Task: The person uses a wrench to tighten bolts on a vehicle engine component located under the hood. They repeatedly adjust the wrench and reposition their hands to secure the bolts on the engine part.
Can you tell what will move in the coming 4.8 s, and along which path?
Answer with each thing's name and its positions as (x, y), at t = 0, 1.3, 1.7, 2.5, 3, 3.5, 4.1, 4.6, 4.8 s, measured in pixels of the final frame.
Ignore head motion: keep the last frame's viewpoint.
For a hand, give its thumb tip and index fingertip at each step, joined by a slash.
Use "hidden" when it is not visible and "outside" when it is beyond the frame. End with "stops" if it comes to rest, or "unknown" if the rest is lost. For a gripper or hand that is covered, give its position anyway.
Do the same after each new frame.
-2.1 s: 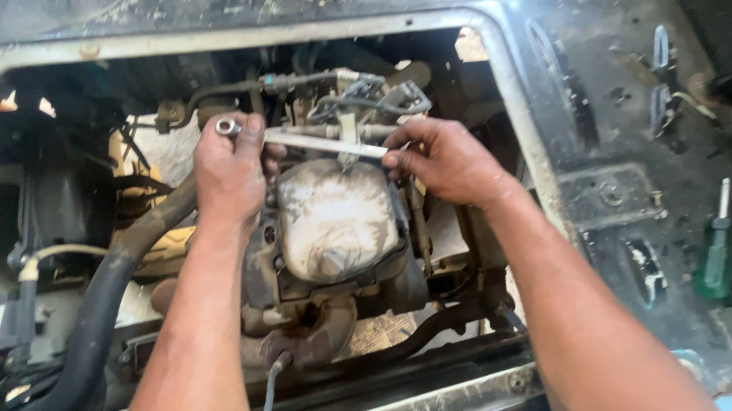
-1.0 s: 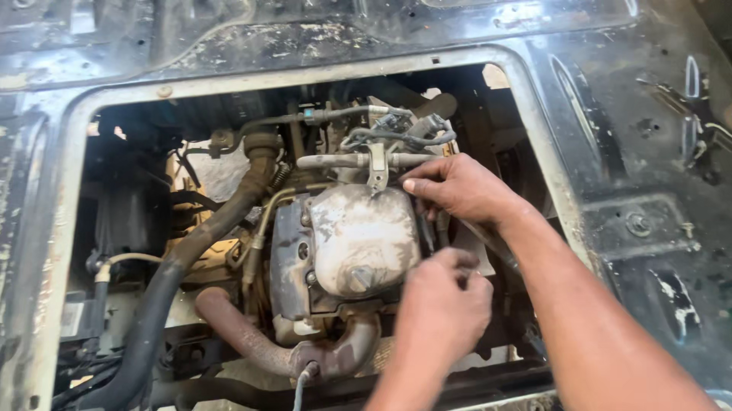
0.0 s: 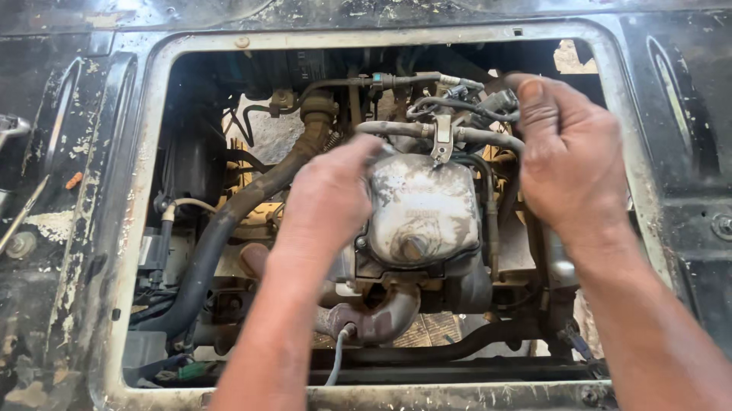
silver ring wrench: (556, 253) hidden hidden (511, 128) hidden hidden (577, 57) (579, 67) (577, 70)
left hand: (373, 161)/(383, 140) (350, 170)/(370, 156) (360, 165)/(349, 174) (167, 95)/(209, 120) (177, 88)/(224, 115) (298, 113)/(300, 123) (342, 149)/(343, 154) (340, 160)/(341, 166) (342, 160)/(344, 166)
right hand: (513, 93)/(500, 94) (464, 126)/(473, 126) (491, 132)/(479, 132) (497, 125)/(515, 100) (520, 109)/(538, 100) (577, 82)/(597, 86) (553, 57)/(574, 58) (554, 69)/(574, 72) (551, 75)/(573, 75)

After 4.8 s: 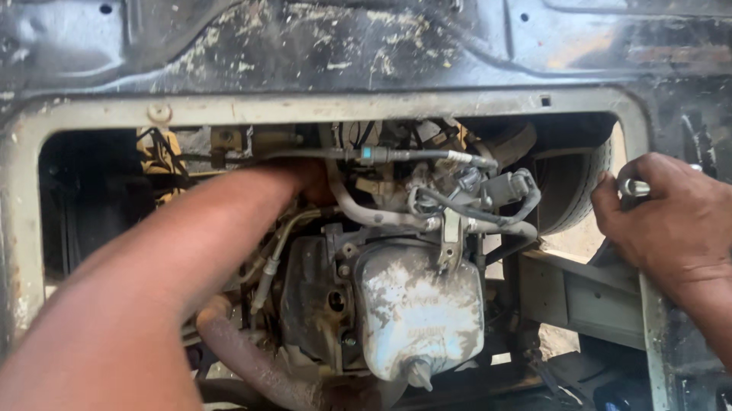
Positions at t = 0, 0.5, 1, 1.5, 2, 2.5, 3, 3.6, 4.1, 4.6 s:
silver ring wrench: (638, 188) (639, 194) (653, 174) (566, 367) outside outside outside outside (419, 395) (484, 322)
small metal socket: hidden hidden (361, 312) (377, 355) (380, 368) (382, 380) (384, 392) stops
left hand: (307, 201)/(308, 201) (310, 208)/(315, 205) (363, 323)/(371, 299) (382, 373)/(387, 353) (384, 401)/(378, 386) (373, 382)/(384, 364) (369, 407)/(376, 391) (368, 410)/(373, 397) outside/(380, 388) outside/(372, 395)
right hand: (601, 180)/(629, 190) (601, 186)/(625, 196) (621, 173)/(646, 178) (483, 320)/(510, 306) outside/(401, 403) outside/(397, 390) outside/(412, 405) outside outside/(418, 383) (560, 367)/(556, 341)

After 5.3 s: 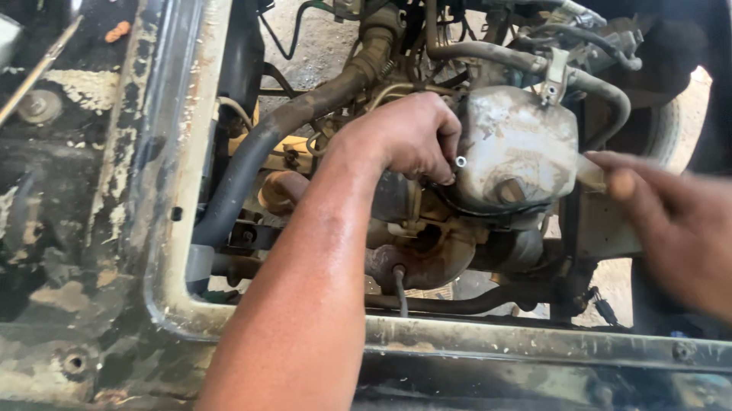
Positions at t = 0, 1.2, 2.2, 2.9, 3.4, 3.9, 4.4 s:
silver ring wrench: (578, 169) (517, 203) hidden (514, 218) (534, 129) (472, 71) (521, 214)
small metal socket: (460, 162) (455, 160) (460, 147) (461, 160) (459, 163) (477, 147) (470, 156)
left hand: (445, 185)/(445, 168) (444, 181)/(442, 164) (450, 158)/(466, 136) (449, 179)/(456, 162) (451, 185)/(449, 164) (459, 169)/(467, 143) (453, 172)/(470, 151)
right hand: (595, 188)/(584, 158) (564, 257)/(542, 218) unknown

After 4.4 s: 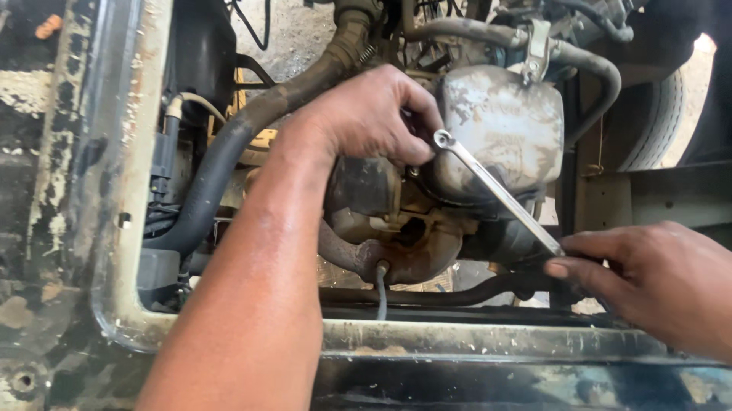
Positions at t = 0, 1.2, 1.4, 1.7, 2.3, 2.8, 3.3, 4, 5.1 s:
silver ring wrench: (506, 199) (436, 71) (424, 49) (539, 62) (565, 102) (529, 123) (575, 88) (535, 127) (569, 101)
small metal socket: (441, 140) (431, 153) (437, 149) (428, 84) (432, 87) (425, 91) (422, 94) (418, 100) (419, 162)
left hand: (424, 160)/(442, 136) (424, 176)/(431, 134) (418, 166)/(423, 138) (438, 100)/(439, 86) (426, 107)/(454, 72) (424, 98)/(439, 86) (425, 103)/(446, 82) (415, 107)/(419, 93) (431, 178)/(432, 157)

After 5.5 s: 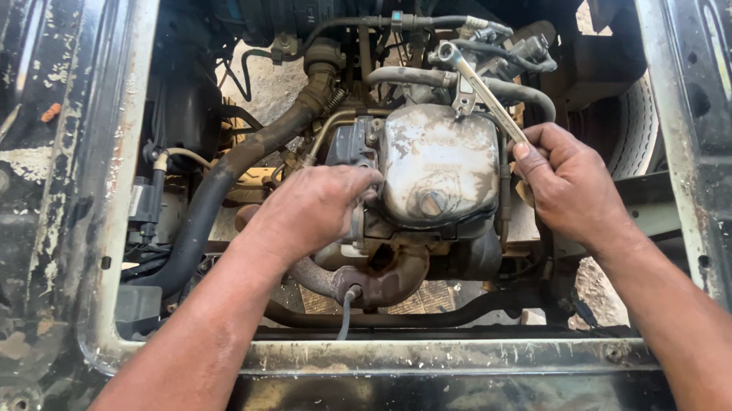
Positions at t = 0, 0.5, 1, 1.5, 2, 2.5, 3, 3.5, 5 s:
silver ring wrench: (495, 107) (485, 112) (476, 116) (470, 121) (467, 125) (469, 122) (464, 124) stops
left hand: (351, 186)/(377, 182) (356, 179)/(363, 173) (387, 175)/(357, 186) (373, 197)/(371, 180) (343, 181)/(358, 181) (385, 169)/(350, 203) (371, 180)/(362, 176) (378, 181)/(366, 173) (369, 182)/(359, 178)
right hand: (517, 147)/(511, 157) (508, 149)/(503, 160) (504, 153)/(499, 165) (501, 156)/(496, 165) (497, 159)/(492, 168) stops

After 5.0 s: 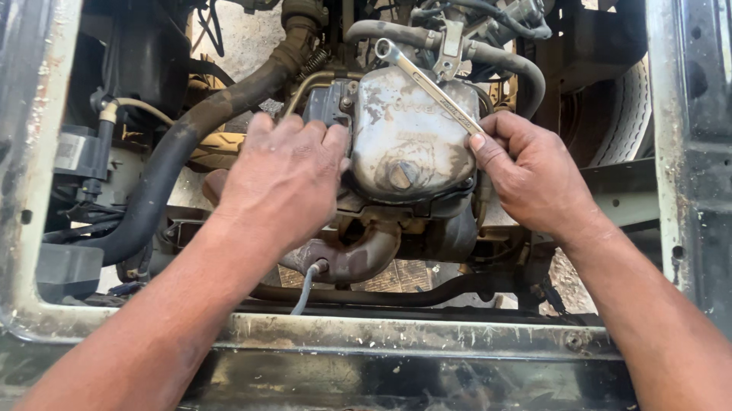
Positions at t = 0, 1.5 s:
left hand: (337, 153)/(328, 149) (350, 148)/(316, 178)

